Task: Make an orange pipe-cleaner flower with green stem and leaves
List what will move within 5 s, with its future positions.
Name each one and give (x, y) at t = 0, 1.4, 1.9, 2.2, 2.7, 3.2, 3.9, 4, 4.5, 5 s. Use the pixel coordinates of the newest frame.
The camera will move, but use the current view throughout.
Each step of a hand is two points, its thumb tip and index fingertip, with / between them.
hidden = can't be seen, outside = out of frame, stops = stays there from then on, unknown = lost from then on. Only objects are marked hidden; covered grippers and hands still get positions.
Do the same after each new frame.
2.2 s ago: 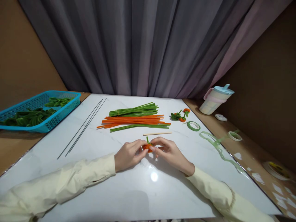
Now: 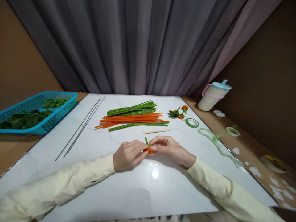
orange pipe-cleaner flower with green stem: (148, 149) (150, 150) (146, 142) (146, 143) stops
left hand: (146, 152)/(150, 149) (145, 153)/(151, 150) (144, 144)/(145, 144) (145, 145)/(146, 145) (145, 147)/(149, 145) (145, 147)/(148, 146) (145, 149)/(148, 149) (145, 148)/(148, 148) (145, 147)/(149, 144) (146, 146)/(147, 142)
right hand: (152, 148)/(150, 145) (151, 147)/(150, 147) (153, 145)/(148, 140) (153, 146)/(145, 143) (153, 146)/(147, 143) (153, 147)/(148, 148) (153, 151)/(148, 152) (153, 150)/(147, 152) (152, 145)/(149, 140) (151, 146)/(148, 145)

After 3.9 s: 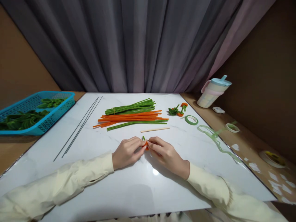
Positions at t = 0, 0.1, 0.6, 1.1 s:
left hand: (144, 147)/(147, 147) (144, 147)/(147, 147) (144, 145)/(148, 142) (145, 144)/(146, 141)
right hand: (152, 149)/(146, 151) (152, 148)/(146, 150) (150, 144)/(147, 138) (149, 145)/(147, 143)

